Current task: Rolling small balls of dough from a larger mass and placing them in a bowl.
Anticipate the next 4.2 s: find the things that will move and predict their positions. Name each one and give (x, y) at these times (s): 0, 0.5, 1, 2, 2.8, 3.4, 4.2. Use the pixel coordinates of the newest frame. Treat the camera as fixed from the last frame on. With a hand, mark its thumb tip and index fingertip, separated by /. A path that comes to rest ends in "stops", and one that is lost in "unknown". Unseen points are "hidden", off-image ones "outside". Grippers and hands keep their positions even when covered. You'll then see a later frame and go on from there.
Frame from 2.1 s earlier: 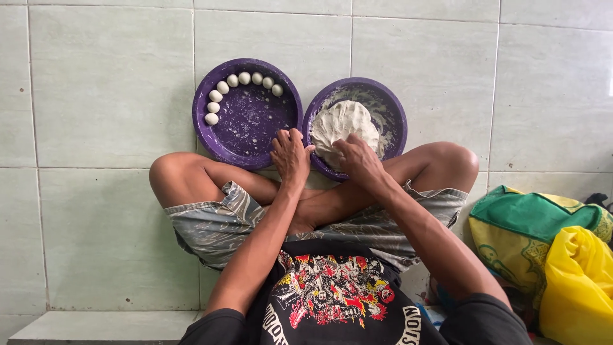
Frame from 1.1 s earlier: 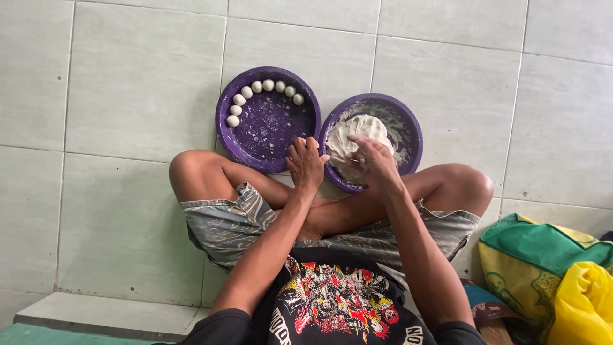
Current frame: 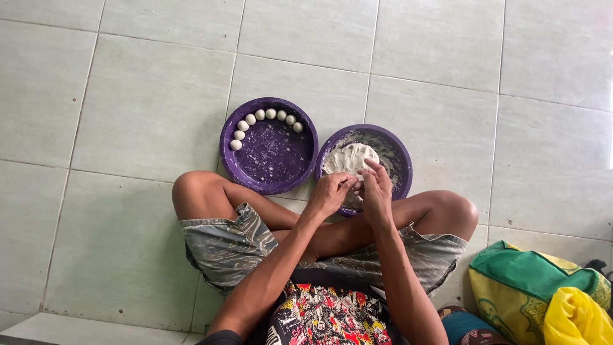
left hand: (357, 178)/(359, 182) (359, 182)/(363, 181) (370, 163)/(368, 133) (344, 165)/(346, 131) (360, 195)/(361, 150) (349, 190)/(350, 151) (337, 178)/(345, 133)
right hand: (365, 172)/(367, 160) (361, 179)/(365, 162) (355, 189)/(357, 155) (370, 186)/(369, 156) (392, 166)/(388, 140) (390, 170)/(378, 136) (391, 165)/(376, 134)

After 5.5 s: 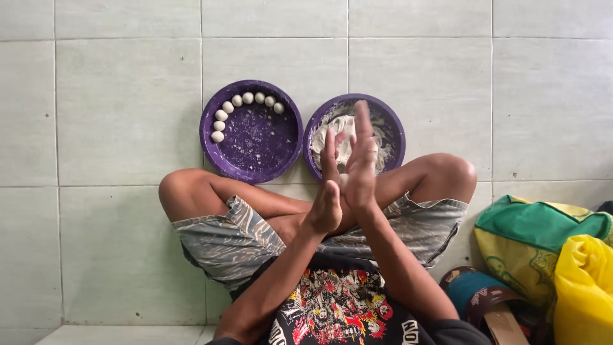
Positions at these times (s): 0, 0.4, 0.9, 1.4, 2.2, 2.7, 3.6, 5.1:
small white dough ball: (343, 180) (338, 187) (331, 187) (341, 186) (334, 186) (339, 182) (334, 189) (329, 186)
left hand: (329, 188)/(331, 128) (311, 177)/(322, 119) (317, 175)/(316, 124) (321, 183)/(328, 134) (320, 167)/(320, 119) (327, 172)/(332, 132) (318, 167)/(327, 119) (308, 172)/(322, 126)
right hand: (372, 140)/(365, 105) (352, 157)/(344, 125) (373, 160)/(351, 116) (388, 144)/(369, 107) (369, 164)/(348, 125) (375, 142)/(362, 107) (364, 152)/(347, 124) (339, 166)/(336, 142)

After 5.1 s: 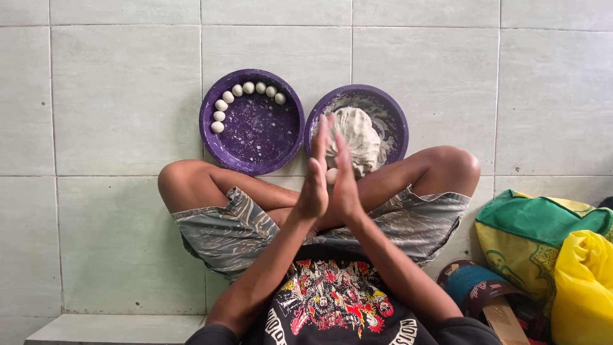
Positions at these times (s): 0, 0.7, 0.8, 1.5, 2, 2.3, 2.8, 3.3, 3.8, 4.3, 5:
left hand: (310, 162)/(324, 114) (323, 166)/(327, 128) (329, 184)/(330, 141) (302, 154)/(313, 107) (304, 152)/(317, 108) (306, 165)/(328, 112) (302, 150)/(310, 98) (310, 144)/(309, 102) (322, 164)/(320, 123) (329, 169)/(326, 122) (326, 162)/(325, 117)
right hand: (341, 156)/(339, 131) (360, 161)/(344, 123) (374, 141)/(362, 111) (334, 173)/(329, 143) (342, 173)/(333, 138) (344, 167)/(338, 133) (340, 171)/(344, 124) (331, 166)/(327, 143) (344, 142)/(340, 110) (352, 136)/(350, 108) (353, 143)/(344, 111)

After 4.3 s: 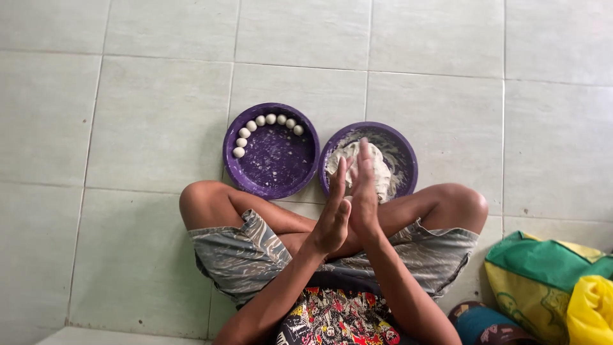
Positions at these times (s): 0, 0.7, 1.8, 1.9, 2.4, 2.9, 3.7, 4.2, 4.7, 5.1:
small white dough ball: hidden hidden hidden hidden hidden hidden (322, 163) (297, 158) (304, 140) (304, 140)
left hand: (344, 199)/(343, 156) (342, 192)/(343, 151) (341, 188)/(343, 146) (332, 177)/(335, 136) (328, 176)/(330, 137) (331, 173)/(332, 136) (298, 156)/(291, 133) (285, 152)/(286, 144) (288, 153)/(288, 144) (327, 190)/(324, 169)
right hand: (367, 170)/(365, 145) (368, 176)/(361, 147) (362, 171)/(359, 148) (348, 183)/(343, 160) (348, 183)/(341, 161) (352, 176)/(344, 151) (340, 164)/(327, 154) (301, 167)/(301, 149) (304, 168)/(313, 149) (338, 180)/(330, 168)

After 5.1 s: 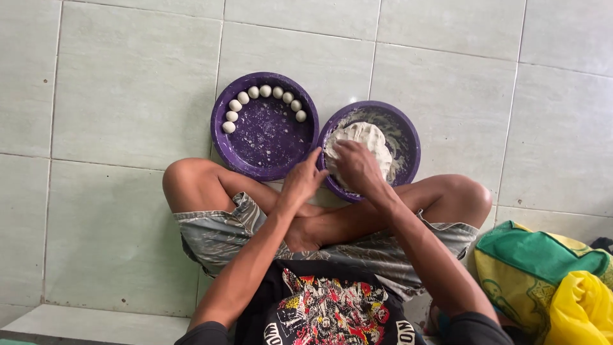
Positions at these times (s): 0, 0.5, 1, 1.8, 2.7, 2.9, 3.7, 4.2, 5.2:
small white dough piece: hidden hidden hidden hidden hidden hidden (355, 170) (374, 171) hidden
left hand: (325, 172)/(322, 150) (334, 183)/(326, 157) (334, 182)/(315, 146) (332, 184)/(314, 146) (333, 186)/(315, 147) (334, 185)/(315, 146) (333, 185)/(314, 147) (333, 184)/(315, 146) (368, 167)/(356, 123)
right hand: (336, 162)/(329, 148) (355, 181)/(355, 177) (339, 169)/(348, 159) (333, 182)/(345, 174) (342, 178)/(343, 174) (345, 178)/(352, 160) (350, 174)/(351, 166) (374, 149)/(367, 161) (346, 149)/(324, 132)

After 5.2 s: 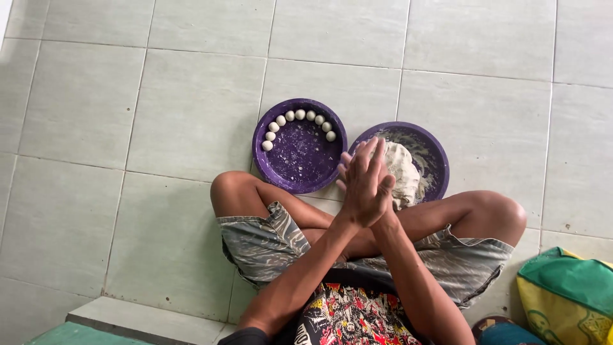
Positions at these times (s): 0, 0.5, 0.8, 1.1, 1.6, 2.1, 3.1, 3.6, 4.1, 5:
left hand: (390, 176)/(381, 137) (384, 184)/(373, 136) (397, 207)/(394, 165) (376, 173)/(370, 141) (388, 195)/(382, 156) (371, 188)/(361, 147) (384, 206)/(380, 165) (378, 188)/(381, 142) (369, 185)/(367, 145) (364, 181)/(367, 150)
right hand: (370, 161)/(351, 146) (407, 152)/(386, 131) (413, 164)/(398, 141) (394, 172)/(376, 153) (407, 168)/(391, 145) (385, 176)/(369, 151) (410, 175)/(403, 143) (417, 166)/(406, 138) (402, 172)/(385, 142) (394, 162)/(380, 148)

